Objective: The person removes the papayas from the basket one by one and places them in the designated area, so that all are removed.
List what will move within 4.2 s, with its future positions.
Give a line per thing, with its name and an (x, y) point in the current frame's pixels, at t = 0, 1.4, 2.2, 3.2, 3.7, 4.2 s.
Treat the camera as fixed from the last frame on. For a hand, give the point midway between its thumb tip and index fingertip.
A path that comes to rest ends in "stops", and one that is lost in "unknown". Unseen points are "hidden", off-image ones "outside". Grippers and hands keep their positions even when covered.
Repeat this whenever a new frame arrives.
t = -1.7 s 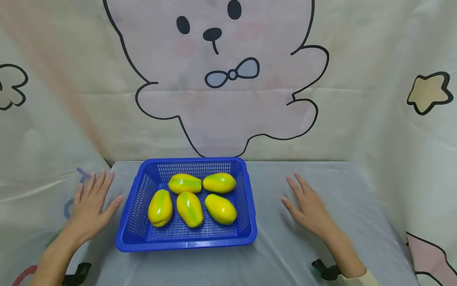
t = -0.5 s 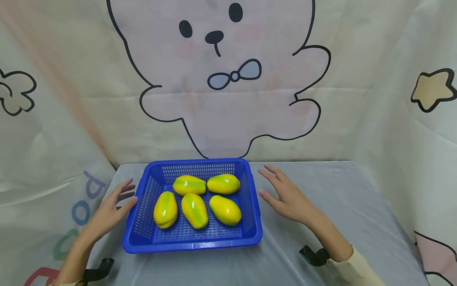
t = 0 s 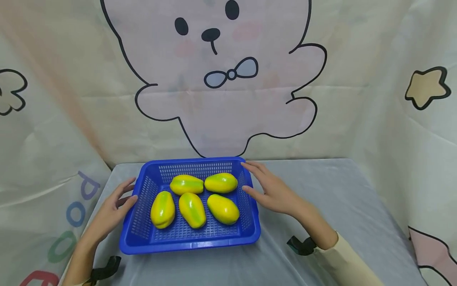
yellow-green papaya: (224, 209) (224, 209) (222, 209) (219, 209) (216, 205) (219, 199)
right hand: (246, 177) (212, 199) (214, 208) (212, 210) (210, 205) (216, 197)

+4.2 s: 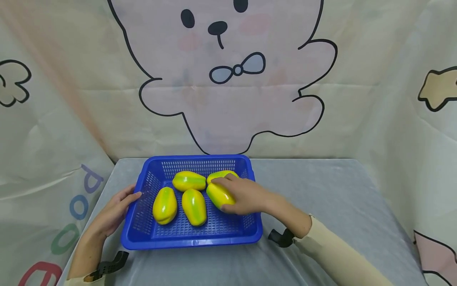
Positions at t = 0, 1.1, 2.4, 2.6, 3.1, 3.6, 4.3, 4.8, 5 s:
yellow-green papaya: (222, 197) (246, 182) (271, 186) (271, 188) (271, 190) (270, 191) (270, 191) (265, 190) (265, 190)
right hand: (218, 196) (248, 177) (276, 179) (275, 181) (275, 183) (274, 184) stops

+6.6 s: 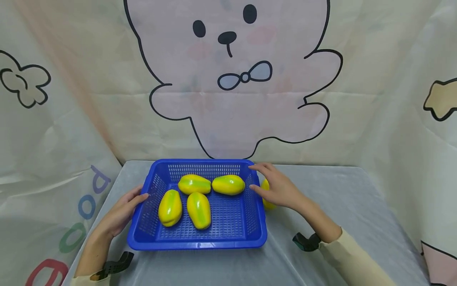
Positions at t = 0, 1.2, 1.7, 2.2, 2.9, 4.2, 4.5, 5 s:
right hand: (254, 178) (227, 184) (223, 184) (221, 188) (222, 190) (223, 190) (228, 189) (230, 186)

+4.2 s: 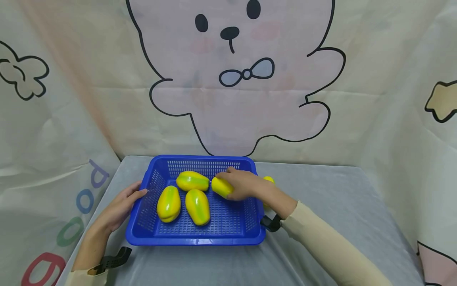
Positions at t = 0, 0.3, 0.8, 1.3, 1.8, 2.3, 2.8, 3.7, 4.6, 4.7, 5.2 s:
yellow-green papaya: (226, 188) (229, 186) (231, 184) (244, 180) (262, 184) (275, 187) (286, 189) stops
right hand: (222, 188) (227, 187) (229, 183) (245, 177) (265, 178) (279, 181) (291, 184) stops

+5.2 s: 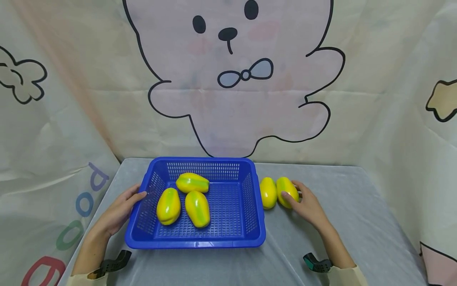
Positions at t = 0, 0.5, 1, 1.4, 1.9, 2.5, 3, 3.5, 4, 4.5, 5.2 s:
right hand: (291, 188) (294, 185) (293, 183) (288, 182) (277, 181) (257, 178) (235, 183) (216, 188) (201, 191) (195, 196) (193, 202)

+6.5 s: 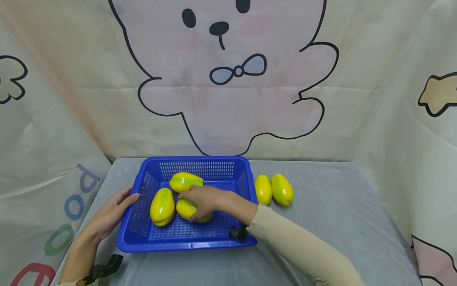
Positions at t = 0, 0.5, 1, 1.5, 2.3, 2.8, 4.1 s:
yellow-green papaya: (193, 211) (200, 206) (207, 204) (215, 199) (222, 196) (231, 192) (263, 185)
right hand: (186, 211) (193, 207) (201, 205) (211, 199) (219, 194) (230, 188) (268, 179)

